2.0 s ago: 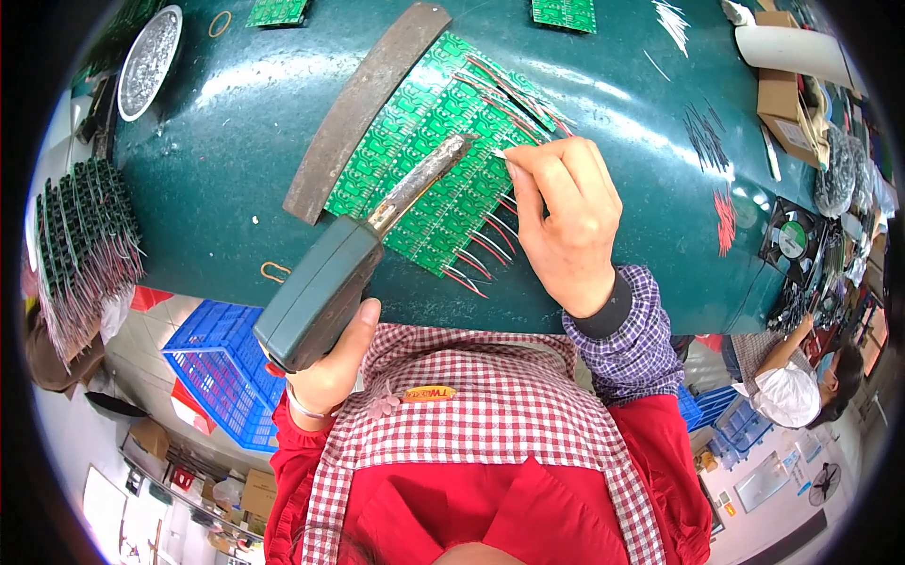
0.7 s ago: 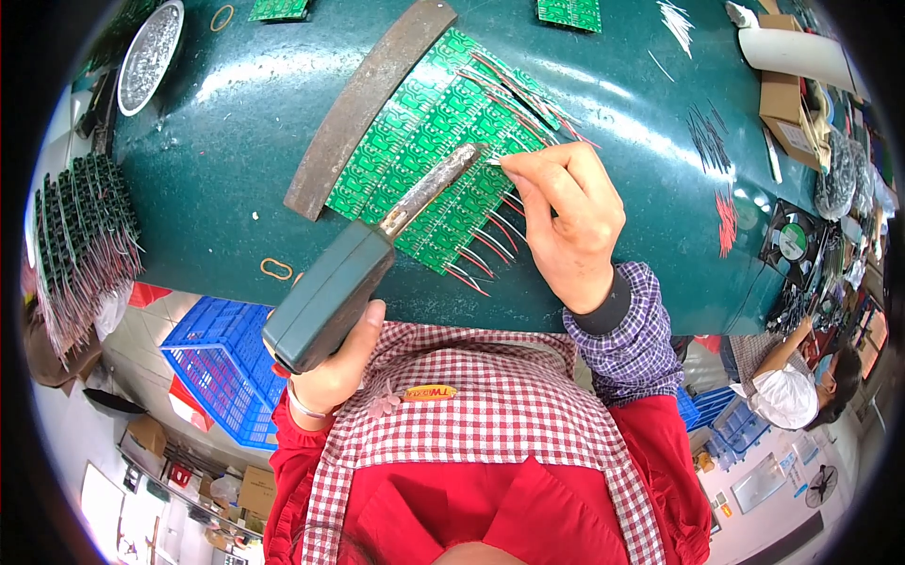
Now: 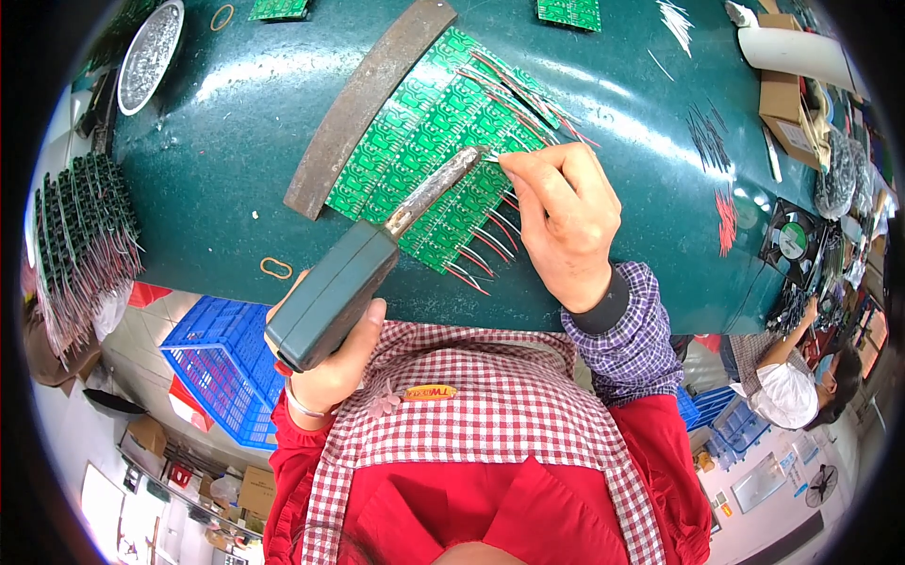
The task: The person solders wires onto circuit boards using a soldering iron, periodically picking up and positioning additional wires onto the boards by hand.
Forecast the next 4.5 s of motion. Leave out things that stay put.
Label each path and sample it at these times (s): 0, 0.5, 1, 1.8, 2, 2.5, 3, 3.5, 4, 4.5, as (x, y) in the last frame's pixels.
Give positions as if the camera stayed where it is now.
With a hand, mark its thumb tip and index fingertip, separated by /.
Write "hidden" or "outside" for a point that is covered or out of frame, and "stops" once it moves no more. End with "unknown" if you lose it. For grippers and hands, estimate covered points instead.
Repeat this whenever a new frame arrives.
dark green soldering gun: (361, 258) (344, 259) (341, 267) (354, 275) (354, 275) (352, 274) (336, 275) (95, 289) (124, 213) (312, 285)
bunch of short white wires: (495, 158) (496, 157) (489, 170) (479, 171) (479, 171) (479, 170) (482, 171) (471, 174) (482, 171) (474, 187)
left hand: (373, 312)/(357, 284) (364, 313)/(348, 281) (366, 320)/(350, 291) (369, 324)/(350, 296) (369, 324)/(350, 296) (368, 325)/(351, 299) (360, 323)/(341, 295) (154, 341)/(138, 275) (193, 235)/(159, 209) (353, 337)/(318, 291)
right hand: (520, 180)/(514, 163) (519, 176)/(514, 162) (515, 188)/(509, 173) (505, 195)/(497, 178) (505, 195)/(497, 178) (505, 195)/(497, 178) (505, 195)/(501, 178) (495, 195)/(490, 181) (506, 188)/(501, 175) (499, 208)/(493, 198)

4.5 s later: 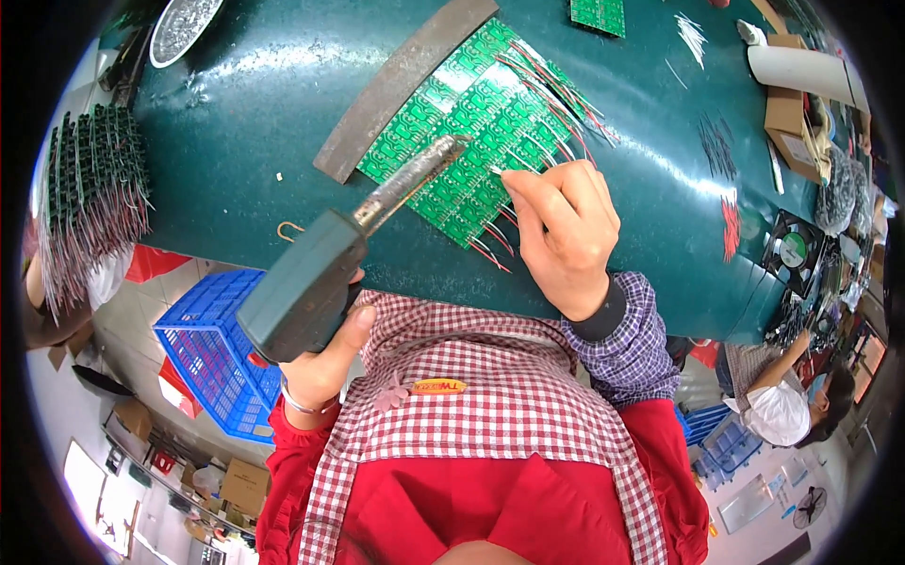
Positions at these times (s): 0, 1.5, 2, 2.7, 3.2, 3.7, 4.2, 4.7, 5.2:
dark green soldering gun: (325, 254) (363, 269) (364, 267) (279, 237) (142, 167) (319, 270) (348, 275) (360, 269) (357, 270)
bunch of short white wires: (498, 171) (494, 171) (495, 172) (492, 172) (497, 173) (487, 193) (482, 183) stops
left hand: (362, 312)/(331, 262) (382, 330)/(371, 296) (378, 326)/(370, 294) (315, 290)/(277, 243) (208, 192)/(176, 171) (350, 325)/(330, 285) (370, 333)/(352, 295) (376, 326)/(365, 293) (378, 327)/(364, 297)
right hand: (519, 194)/(516, 180) (516, 190)/(510, 179) (516, 191)/(510, 180) (516, 192)/(510, 181) (519, 189)/(515, 181) (505, 209)/(504, 201) (497, 200)/(501, 194) stops

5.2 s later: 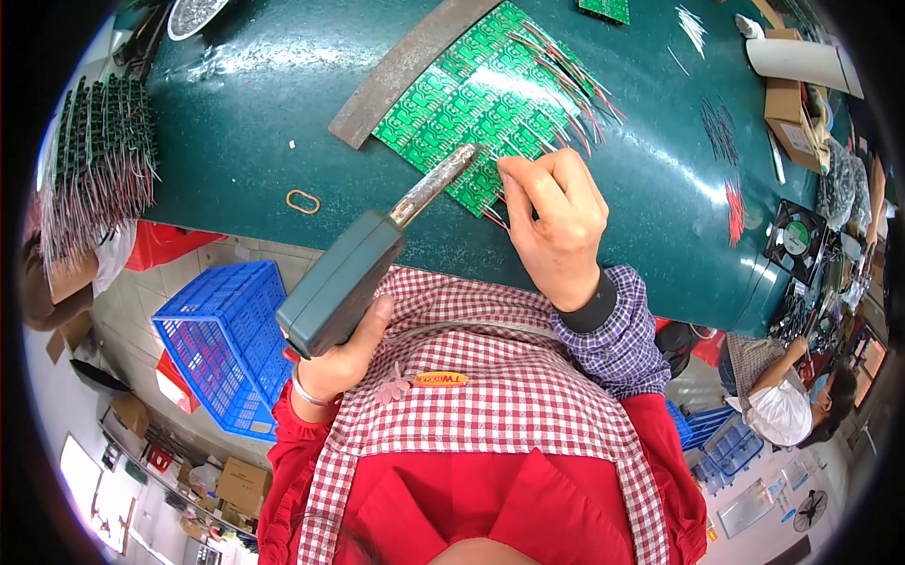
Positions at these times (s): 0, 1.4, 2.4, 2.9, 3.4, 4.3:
dark green soldering gun: (363, 250) (359, 268) (317, 262) (327, 240) (290, 247) (353, 282)
single white wire: (679, 59) (679, 59) (679, 59) (674, 61) (611, 55) (474, 187)
left hand: (383, 310)/(370, 277) (378, 326)/(366, 289) (353, 303)/(333, 268) (364, 285)/(345, 248) (334, 290)/(315, 254) (377, 328)/(368, 309)
right hand: (508, 179)/(512, 166) (495, 181)/(499, 176) (498, 186)/(505, 188) (684, 79)/(692, 77) (616, 66)/(628, 67) (489, 194)/(500, 196)

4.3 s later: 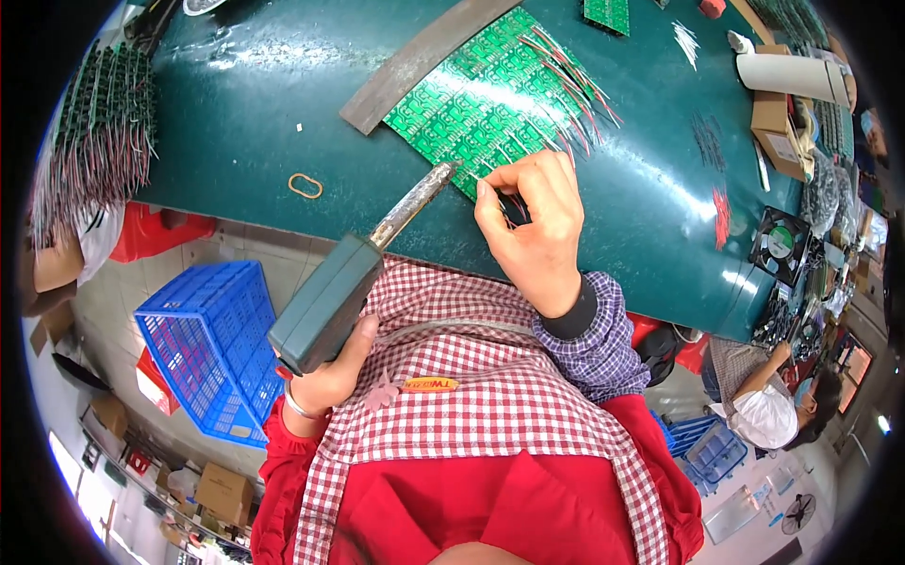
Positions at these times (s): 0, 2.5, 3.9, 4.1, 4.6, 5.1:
dark green soldering gun: (345, 274) (320, 279) (249, 110) (238, 108) (318, 122) (275, 115)
left hand: (368, 323)/(359, 303) (348, 322)/(330, 284) (307, 159)/(279, 125) (308, 162)/(281, 127) (368, 175)/(336, 139) (329, 169)/(296, 128)
right hand: (487, 189)/(499, 190) (483, 189)/(494, 190) (662, 161)/(673, 163) (685, 143)/(696, 145) (690, 154)/(695, 157) (703, 150)/(706, 148)

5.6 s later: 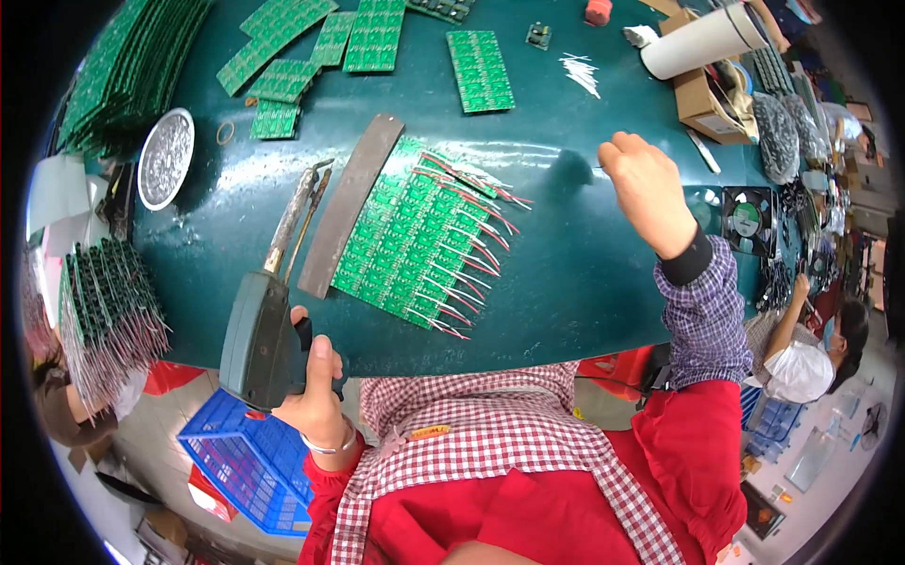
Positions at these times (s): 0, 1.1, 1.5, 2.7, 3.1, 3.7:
dark green soldering gun: (260, 311) (360, 321) (368, 321) (371, 319) (353, 326) (351, 331)
bunch of short black wires: (598, 167) (463, 216) (459, 216) hidden hidden (455, 229)
left hand: (317, 339)/(268, 308) (380, 374)/(362, 333) (387, 373)/(371, 336) (387, 373)/(375, 340) (381, 373)/(367, 345) (376, 379)/(359, 342)
right hand: (614, 168)/(615, 167) (481, 229)/(476, 220) (480, 228)/(474, 218) unknown

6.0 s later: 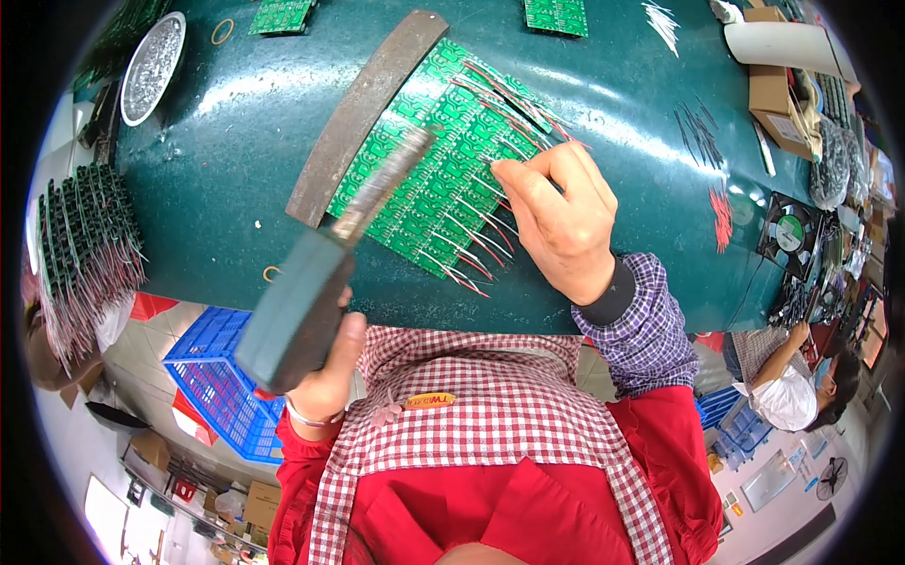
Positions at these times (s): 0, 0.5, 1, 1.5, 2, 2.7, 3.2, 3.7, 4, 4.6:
dark green soldering gun: (312, 271) (100, 173) (277, 274) (359, 283) (362, 283) (353, 287) (349, 286) (346, 289) (350, 280) (306, 276)
bunch of short black wires: hidden (503, 170) (485, 178) (479, 177) (479, 177) (480, 177) (479, 176) (477, 175) hidden hidden
left hand: (344, 322)/(319, 282) (148, 176)/(137, 171) (324, 322)/(279, 271) (381, 339)/(372, 318) (378, 342)/(366, 313) (378, 341)/(369, 317) (376, 338)/(367, 312) (375, 339)/(364, 314) (378, 334)/(364, 300) (351, 315)/(330, 283)

